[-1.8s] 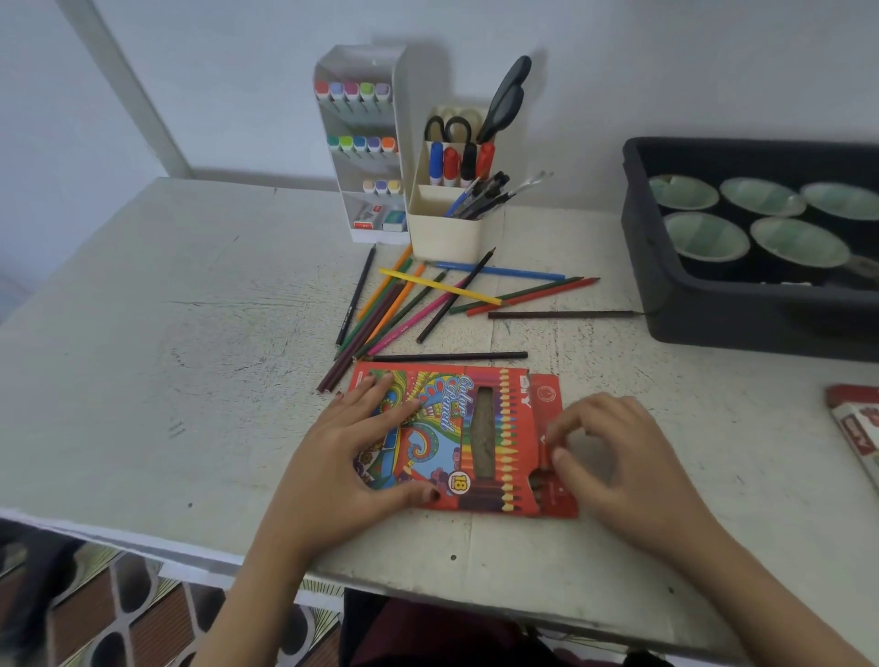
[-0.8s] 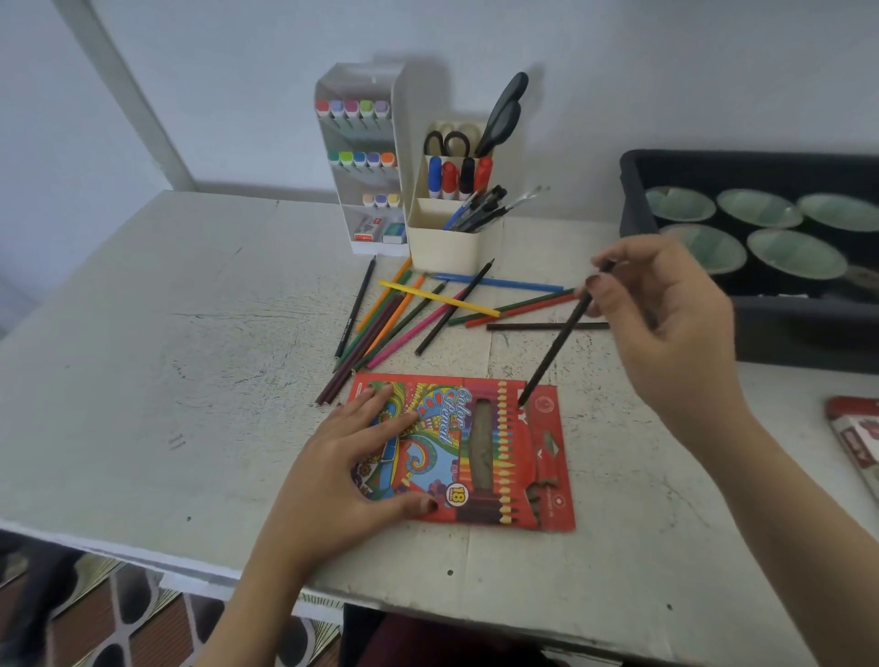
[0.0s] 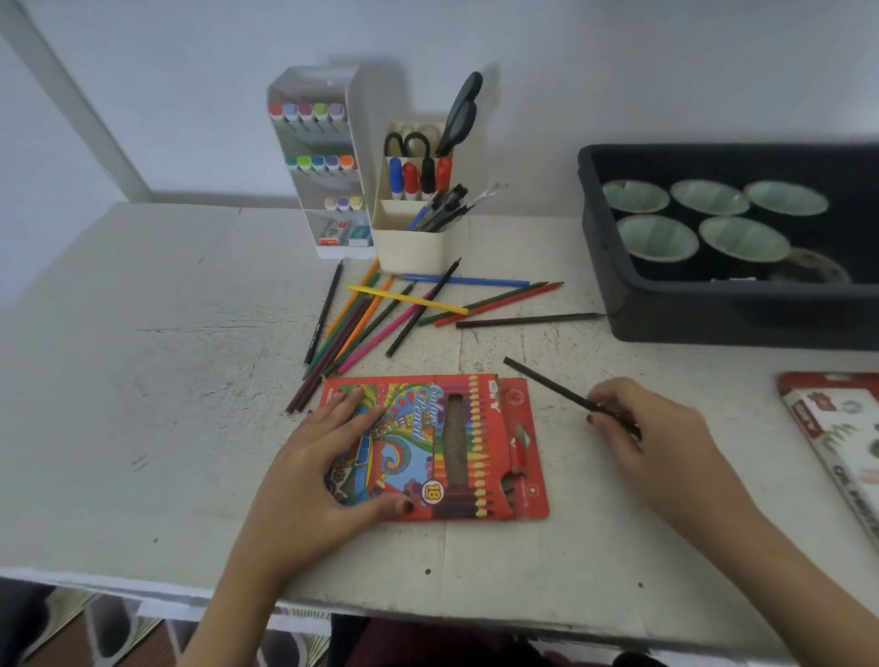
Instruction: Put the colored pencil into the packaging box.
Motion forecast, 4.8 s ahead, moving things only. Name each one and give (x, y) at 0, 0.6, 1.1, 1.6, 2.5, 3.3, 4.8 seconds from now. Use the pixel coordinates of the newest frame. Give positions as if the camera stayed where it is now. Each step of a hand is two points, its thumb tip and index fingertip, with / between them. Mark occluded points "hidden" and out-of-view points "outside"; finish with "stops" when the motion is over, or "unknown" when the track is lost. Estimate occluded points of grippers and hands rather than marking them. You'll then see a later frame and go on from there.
black colored pencil: (571, 396) (517, 447) (524, 479) (505, 495) hidden hidden hidden
dark brown colored pencil: (532, 319) (532, 319) (532, 319) (532, 319) (532, 319) (532, 319) (516, 455)
right hand: (591, 418)/(584, 405) (560, 447)/(540, 443) (543, 465)/(531, 434) (533, 493)/(511, 479) (525, 491)/(508, 478) (530, 386)/(518, 363) (551, 445)/(536, 447)

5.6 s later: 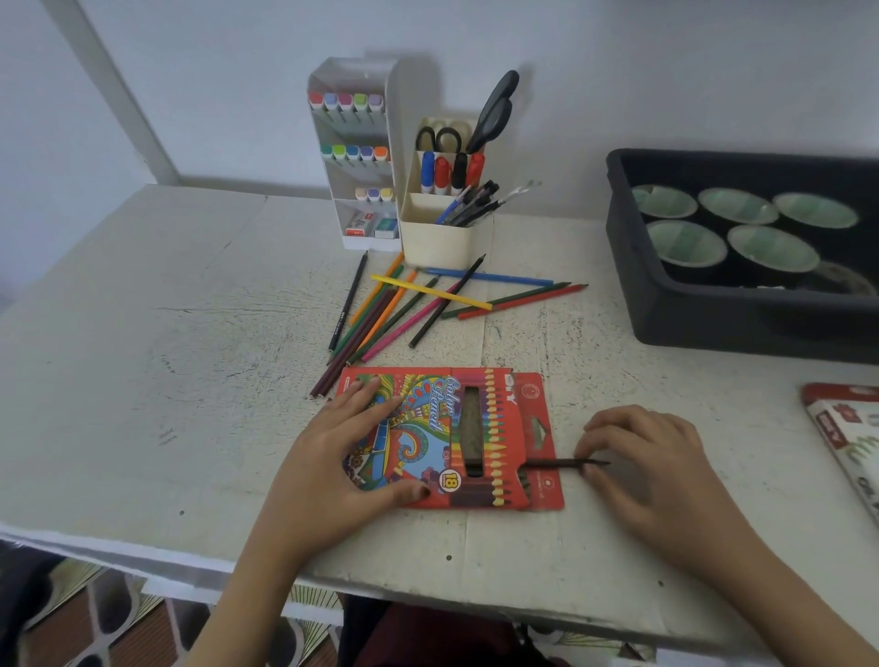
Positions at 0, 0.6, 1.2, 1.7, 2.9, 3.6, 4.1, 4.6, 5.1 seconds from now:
red colored pencil: (522, 301) (522, 301) (522, 301) (519, 301) (481, 451) (477, 451) stops
right hand: (587, 464)/(575, 458) (557, 469)/(547, 455) (521, 471)/(538, 456) (551, 315)/(542, 281) (567, 438)/(546, 437) (546, 447)/(532, 435) (561, 450)/(549, 443) (531, 418)/(532, 408) (537, 313)/(532, 310)

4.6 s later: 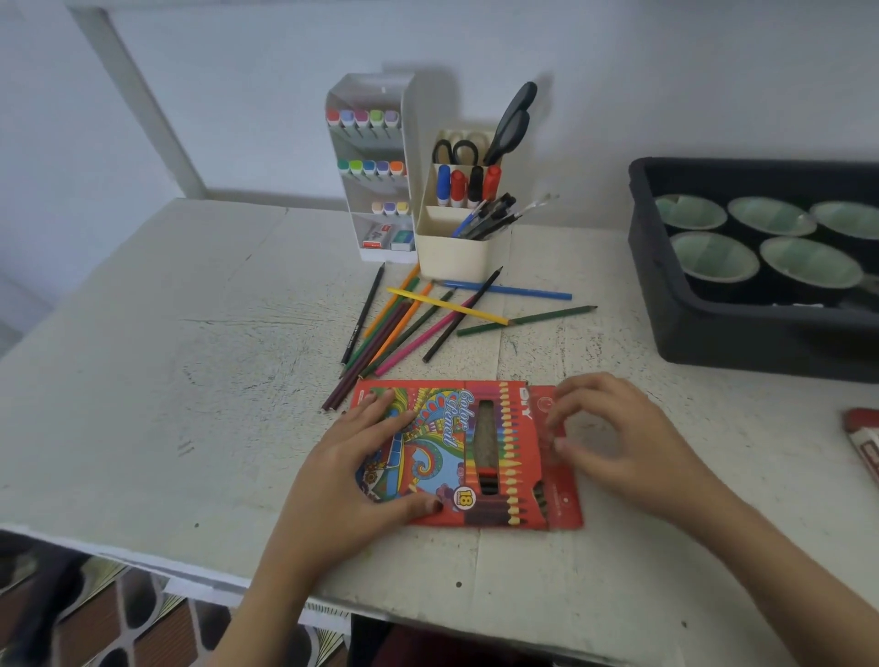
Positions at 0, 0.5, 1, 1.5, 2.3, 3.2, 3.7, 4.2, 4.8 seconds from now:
green colored pencil: (527, 319) (524, 331) (589, 411) (566, 468) (539, 463) (483, 464) stops
yellow colored pencil: (449, 305) (449, 305) (449, 305) (449, 305) (449, 305) (449, 305) (447, 307) (501, 353) (610, 468)
right hand: (545, 440)/(546, 431) (553, 328)/(548, 325) (624, 436)/(613, 431) (599, 474)/(578, 470) (585, 457)/(575, 462) (535, 466)/(529, 466) (498, 315)/(495, 291) (565, 368)/(549, 363) (693, 487)/(660, 474)

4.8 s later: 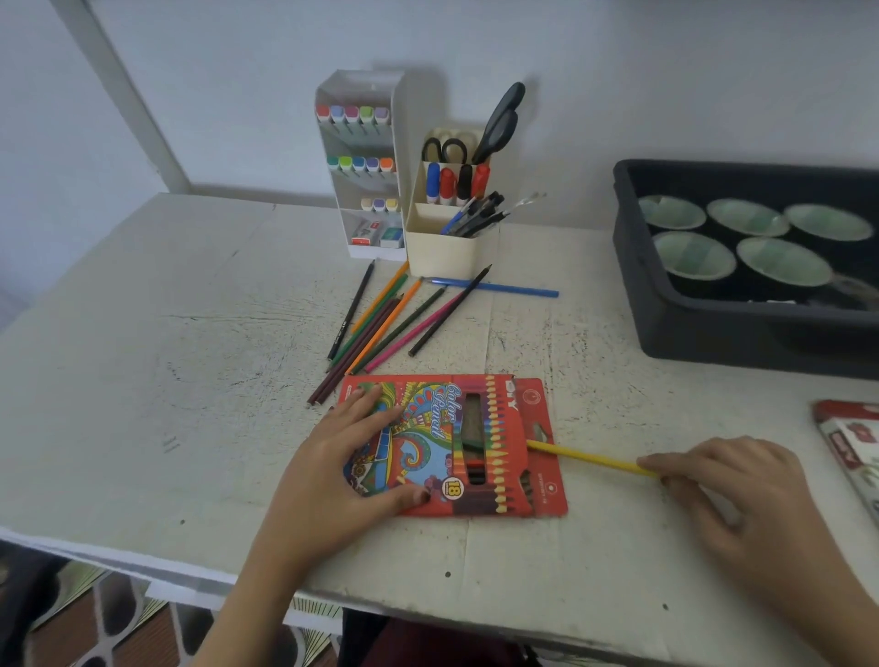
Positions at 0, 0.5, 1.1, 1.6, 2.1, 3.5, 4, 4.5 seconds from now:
yellow colored pencil: (596, 459) (535, 449) (473, 448) stops
blue colored pencil: (492, 287) (492, 287) (492, 287) (492, 287) (492, 287) (558, 347) (588, 413) (586, 448)
right hand: (675, 476)/(644, 465) (593, 450)/(562, 445) (542, 440)/(520, 437) (566, 506)/(569, 414) (547, 502)/(537, 416) (574, 363)/(582, 364) (587, 435)/(577, 435) (574, 445)/(573, 445)

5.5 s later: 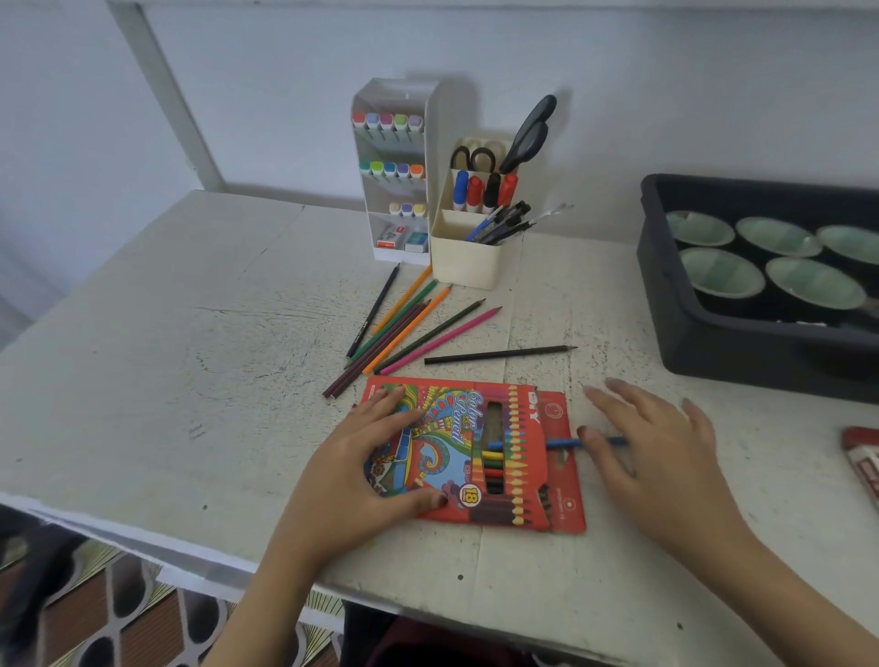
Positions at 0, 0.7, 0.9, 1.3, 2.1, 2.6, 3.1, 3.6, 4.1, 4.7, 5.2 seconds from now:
blue colored pencil: (560, 444) (575, 448) (551, 447) (551, 446) (491, 439) stops
black colored pencil: (500, 353) (500, 353) (500, 353) (500, 353) (500, 353) (500, 353) (500, 353) (553, 386) (632, 466) (490, 439) (490, 438)
right hand: (582, 415)/(584, 381) (569, 487)/(582, 403) (548, 489)/(557, 405) (587, 497)/(604, 419) (542, 446)/(521, 440) (525, 449)/(519, 459) (549, 357)/(538, 324) (603, 405)/(592, 399) (681, 486)/(655, 477) (559, 438)/(541, 438) (545, 485)/(580, 403)

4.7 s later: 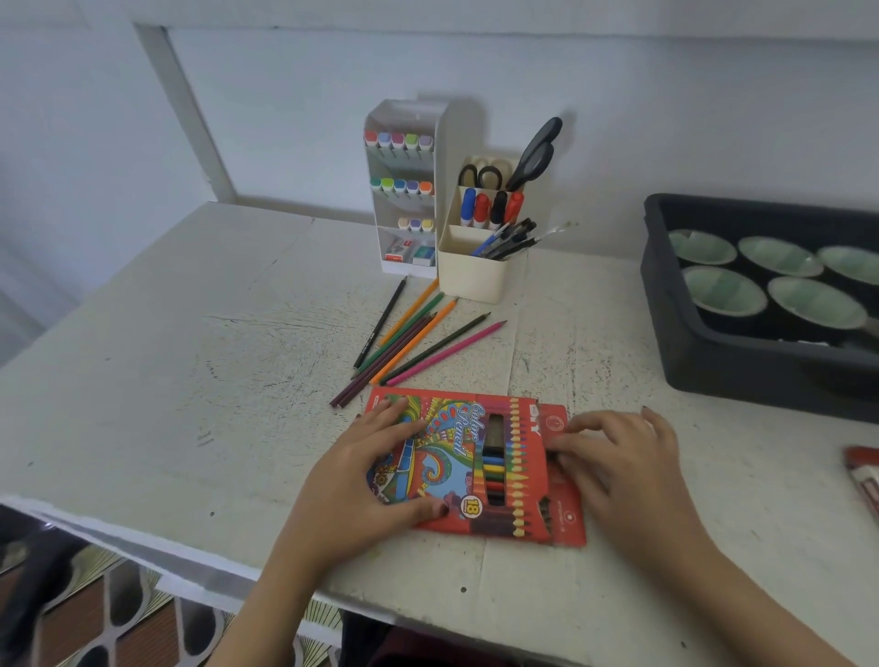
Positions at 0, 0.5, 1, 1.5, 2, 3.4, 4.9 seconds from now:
pink colored pencil: (448, 353) (448, 353) (448, 353) (452, 363) (565, 407) (555, 438) (491, 439)
right hand: (563, 451)/(545, 451) (549, 498)/(583, 417) (535, 395)/(533, 361) (488, 347)/(481, 347) (613, 434)/(602, 422) (562, 450)/(579, 408) (482, 346)/(474, 336)

